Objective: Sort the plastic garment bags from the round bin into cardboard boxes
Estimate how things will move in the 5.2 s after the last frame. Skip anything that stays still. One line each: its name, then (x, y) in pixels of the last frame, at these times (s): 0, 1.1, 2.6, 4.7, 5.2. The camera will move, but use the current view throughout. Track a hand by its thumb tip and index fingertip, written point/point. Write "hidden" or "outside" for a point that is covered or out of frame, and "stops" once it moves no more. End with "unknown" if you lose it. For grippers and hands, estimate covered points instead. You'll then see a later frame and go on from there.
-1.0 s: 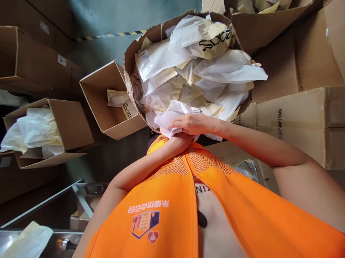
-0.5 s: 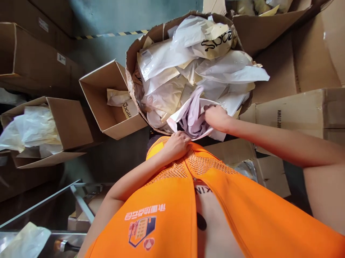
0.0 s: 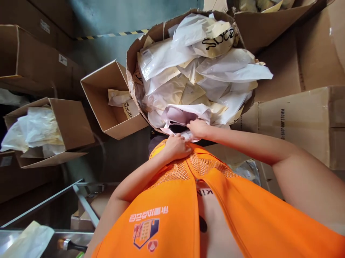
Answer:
white plastic garment bag: (186, 120) (187, 117) (178, 113) (187, 114) (197, 122)
pink bra: (181, 115) (183, 116) hidden hidden (218, 90)
black bra: hidden hidden (203, 125) (186, 124) (185, 121)
left hand: (188, 146)/(188, 141) (174, 139)/(174, 141) (175, 122)/(174, 122) (175, 140)/(177, 144) (174, 135)/(173, 139)
right hand: (190, 137)/(188, 127) (180, 125)/(176, 124) (220, 104)/(221, 97) unknown

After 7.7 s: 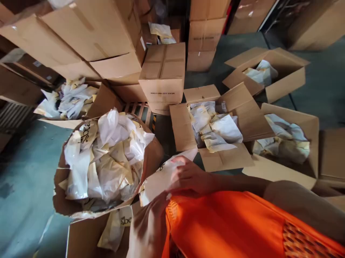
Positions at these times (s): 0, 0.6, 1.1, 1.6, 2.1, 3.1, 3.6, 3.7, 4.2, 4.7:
white plastic garment bag: (162, 179) (164, 138) (156, 146) (161, 141) (224, 109) (192, 145) (200, 136) (202, 136) (205, 137) (188, 135)
left hand: (159, 204)/(169, 198) (124, 135)/(118, 143) unknown
right hand: (173, 196)/(167, 194) (198, 114)/(193, 120) (172, 131)/(169, 127) (178, 126)/(176, 123) (228, 109)/(230, 111) (194, 146)/(190, 143) (220, 120)/(216, 120) (222, 119)/(216, 120) (230, 122)/(226, 121) (209, 111)/(210, 114)

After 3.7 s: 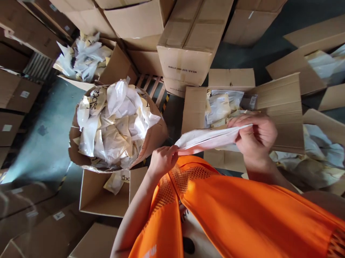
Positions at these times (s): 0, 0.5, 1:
white plastic garment bag: (209, 138) (212, 142) (194, 131)
left hand: (173, 151)/(176, 152) (178, 154)/(172, 162) (159, 128)/(159, 129)
right hand: (245, 127)/(236, 124) (256, 135)/(250, 131) (231, 110)/(231, 113)

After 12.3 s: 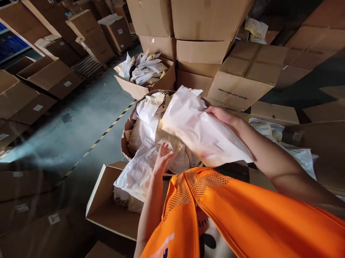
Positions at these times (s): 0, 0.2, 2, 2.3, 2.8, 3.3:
white and cream plastic garment bag: (202, 129) (197, 137) (279, 158) stops
glossy translucent garment bag: (137, 172) (137, 172) (143, 171) (145, 162) (134, 165) (134, 165)
cream plastic garment bag with label: hidden hidden hidden hidden (197, 125) (179, 140)
left hand: (173, 152)/(168, 144) (176, 149)/(178, 149) (151, 181)/(154, 180) (156, 168)/(156, 173) (165, 158)/(172, 160) (153, 161)/(151, 157)
right hand: (203, 112)/(201, 111) (190, 106)/(185, 111) unknown

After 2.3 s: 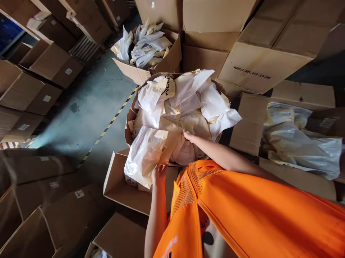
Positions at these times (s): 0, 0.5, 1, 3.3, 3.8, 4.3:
glossy translucent garment bag: (148, 154) (134, 161) stops
cream plastic garment bag with label: hidden (205, 117) (183, 135) hidden hidden hidden
white and yellow plastic garment bag: hidden hidden hidden hidden (206, 121) (173, 147)
left hand: (160, 159)/(160, 164) (167, 152)/(176, 154) (154, 157)/(153, 152) unknown

